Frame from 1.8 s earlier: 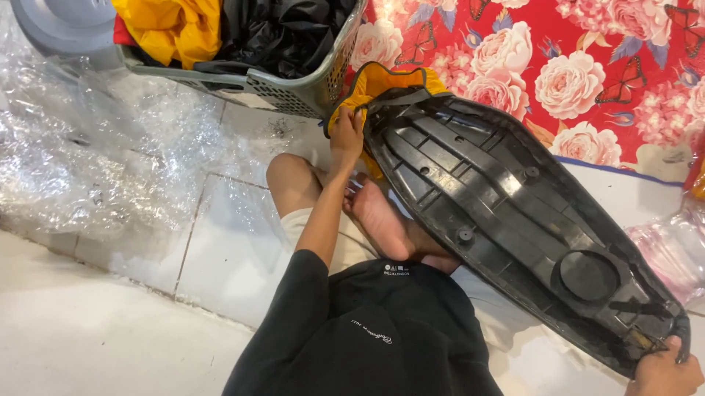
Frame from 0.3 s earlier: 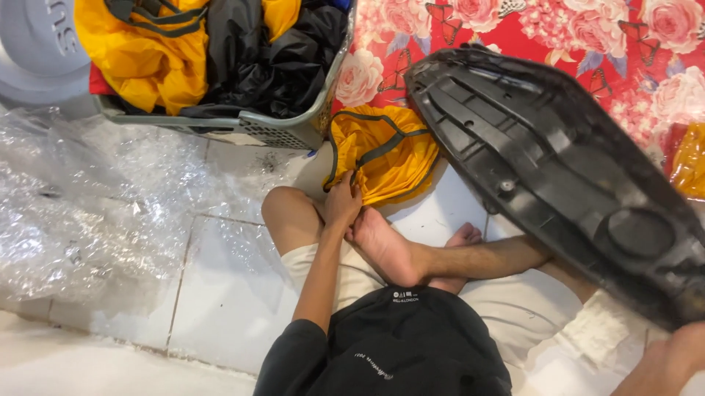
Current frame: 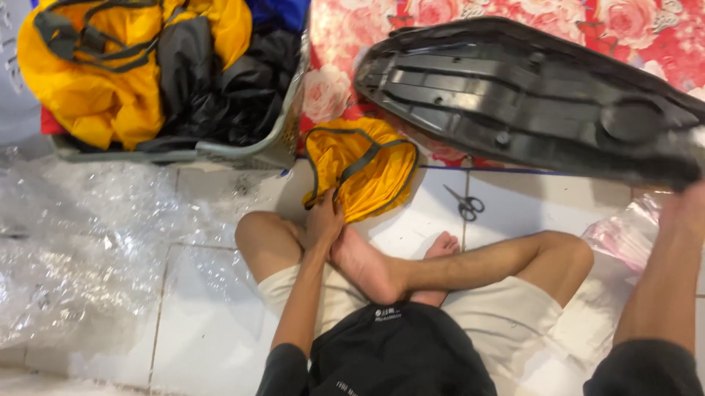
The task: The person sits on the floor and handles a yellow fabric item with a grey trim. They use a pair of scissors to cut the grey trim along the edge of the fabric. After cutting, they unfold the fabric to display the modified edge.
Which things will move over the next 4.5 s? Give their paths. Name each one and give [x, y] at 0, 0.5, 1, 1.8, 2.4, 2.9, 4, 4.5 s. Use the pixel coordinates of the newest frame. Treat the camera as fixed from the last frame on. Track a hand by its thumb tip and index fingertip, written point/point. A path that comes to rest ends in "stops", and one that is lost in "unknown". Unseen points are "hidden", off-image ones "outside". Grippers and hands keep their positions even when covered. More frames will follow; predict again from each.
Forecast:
black motorcycle seat: [534, 99] outside [507, 162] stops
yellow fabric cover with grey trim: [361, 168] [367, 165] [362, 163] [359, 169] [365, 164] [349, 172] [433, 262] [431, 265]
left hand: [335, 199]/[333, 189] [345, 197]/[341, 185] [341, 191]/[329, 185] [341, 191]/[329, 175] [377, 212]/[370, 194] [365, 206]/[355, 192] [407, 330]/[398, 315] [413, 308]/[392, 290]
right hand: [674, 132]/[692, 116] [623, 66]/[642, 58] [564, 132]/[563, 129] [472, 231]/[475, 223] [480, 233]/[483, 228] [467, 226]/[466, 219] [473, 326]/[475, 322] [450, 297]/[442, 268]

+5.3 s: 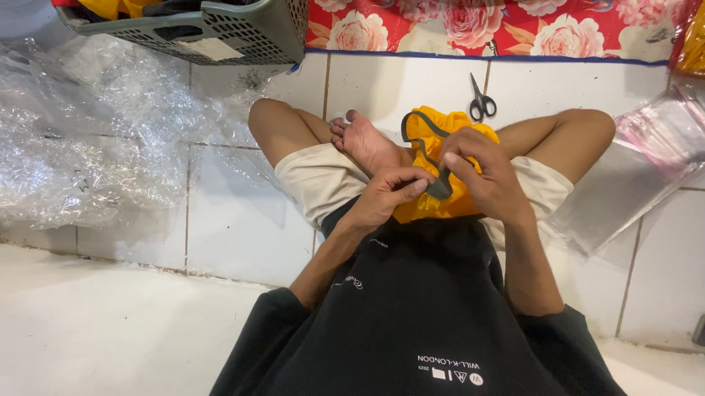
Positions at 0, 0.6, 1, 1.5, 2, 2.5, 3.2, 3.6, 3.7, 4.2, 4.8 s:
yellow fabric cover with grey trim: [441, 163] [429, 168] [438, 158] [452, 172] [419, 170] [421, 203] [447, 190] [445, 201] [447, 207] [447, 197] [415, 187]
left hand: [427, 179]/[441, 178] [414, 179]/[426, 181] [415, 178]/[410, 210] [412, 168]/[404, 139] [422, 188]/[417, 139] [412, 205]/[430, 156] [386, 165]/[403, 161] [398, 180]/[386, 161] [395, 181]/[391, 160] [390, 172]/[391, 149] [412, 167]/[398, 177]
right hand: [445, 151]/[442, 162] [451, 174]/[456, 138] [497, 140]/[485, 135] [454, 227]/[456, 210] [428, 214]/[426, 209] [450, 151]/[432, 136] [535, 169]/[526, 177] [530, 167]/[516, 163] [531, 167]/[520, 159] [526, 173]/[511, 181] [475, 185]/[470, 184]

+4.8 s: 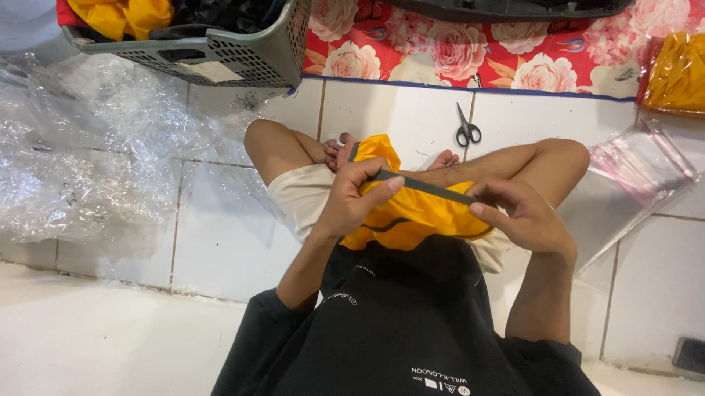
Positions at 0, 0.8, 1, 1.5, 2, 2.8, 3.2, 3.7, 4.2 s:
yellow fabric cover with grey trim: [410, 207] [420, 208] [418, 208] [394, 192] [407, 195] [417, 208] [403, 189] [391, 182] [404, 187]
left hand: [408, 187]/[395, 196] [385, 185]/[375, 184] [385, 185]/[376, 179] [368, 182]/[354, 177] [344, 158]/[338, 125] [419, 228]/[421, 206] [387, 196]/[384, 169] [409, 295]/[401, 207] [292, 173]/[296, 174]
right hand: [466, 207]/[461, 205] [491, 192]/[474, 182] [484, 199]/[468, 181] [469, 184]/[471, 171] [483, 191]/[464, 197] [477, 207]/[454, 211] [489, 184]/[489, 176] [385, 209]/[391, 181] [528, 184]/[514, 189]

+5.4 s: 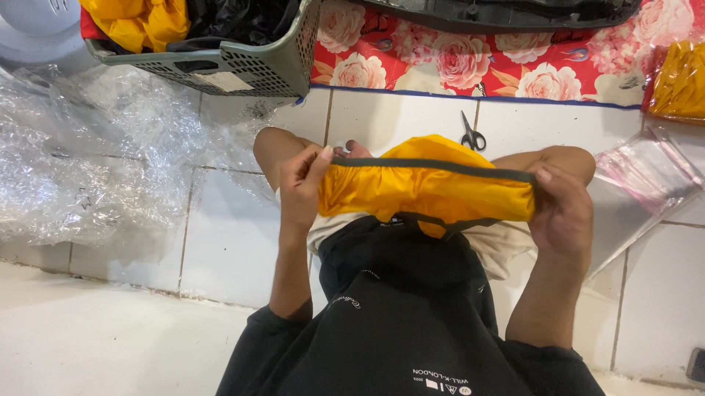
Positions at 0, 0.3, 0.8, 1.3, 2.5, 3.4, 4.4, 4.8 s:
yellow fabric cover with grey trim: [427, 187] [430, 179] [421, 187] [404, 204] [419, 209] [416, 194] [408, 194] [405, 183]
left hand: [332, 149]/[335, 159] [414, 189]/[417, 159] [418, 178]/[408, 180] [383, 159]/[379, 175] [421, 215]/[414, 171] [418, 200]/[424, 171] [424, 205]/[416, 177] [430, 204]/[426, 181]
right hand: [539, 174]/[522, 178] [445, 208]/[429, 186] [424, 198]/[455, 178] [435, 191]/[441, 162] [449, 192]/[448, 180] [420, 213]/[420, 207] [442, 198]/[443, 193] [428, 203]/[443, 193]

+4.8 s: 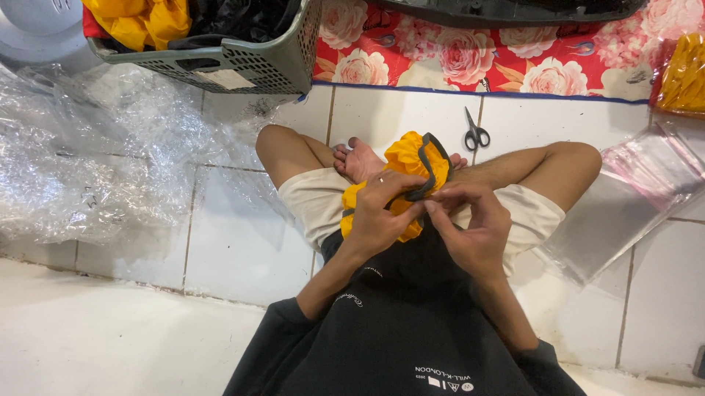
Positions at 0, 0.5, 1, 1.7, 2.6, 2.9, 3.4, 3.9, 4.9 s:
yellow fabric cover with grey trim: [405, 181] [405, 182] [419, 204] [439, 212] [387, 181] [395, 183] stops
left hand: [430, 202]/[427, 179] [428, 203]/[434, 183] [416, 221]/[410, 191] [364, 201]/[368, 163] [415, 202]/[419, 182] [414, 203]/[419, 185] [418, 206]/[423, 187] [419, 205]/[404, 163] [422, 206]/[412, 169]
right hand: [429, 202]/[444, 191] [431, 195]/[442, 187] [458, 187]/[464, 149] [559, 208]/[536, 231] [454, 194]/[463, 178] [418, 197]/[419, 186] [422, 201]/[427, 191] [435, 206]/[449, 187] [451, 190]/[445, 204]

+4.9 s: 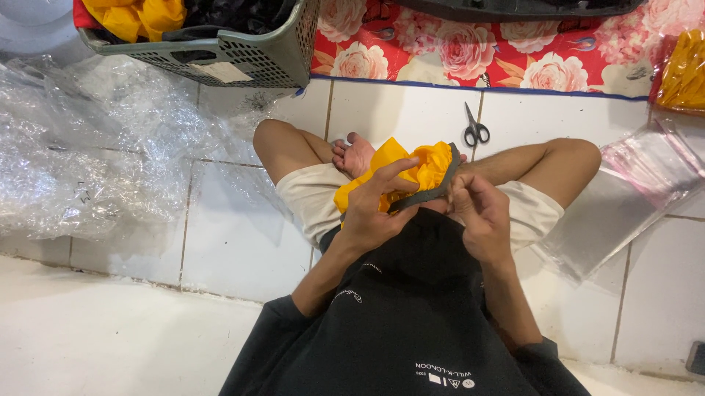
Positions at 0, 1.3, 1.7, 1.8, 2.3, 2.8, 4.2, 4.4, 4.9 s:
yellow fabric cover with grey trim: [402, 176] [399, 170] [397, 170] [397, 169] [383, 168] [386, 170] [389, 172] stops
black-handled scissors: [474, 128] [474, 128] [473, 123] [471, 123] [471, 134] [471, 205] [453, 233] [442, 227] [447, 223]
left hand: [424, 201]/[414, 163] [426, 197]/[433, 189] [423, 195]/[423, 176] [420, 194]/[419, 175] [411, 189]/[407, 178] [413, 190]/[398, 165] [414, 193]/[398, 171] [415, 195]/[399, 172] [418, 200]/[406, 177]
right hand: [453, 185]/[447, 199] [434, 185]/[436, 194] [470, 137]/[483, 127] [467, 139]/[483, 126] [468, 140]/[480, 135] [458, 212]/[473, 186] [474, 255]/[435, 237] [463, 248]/[423, 234] [467, 250]/[423, 229]

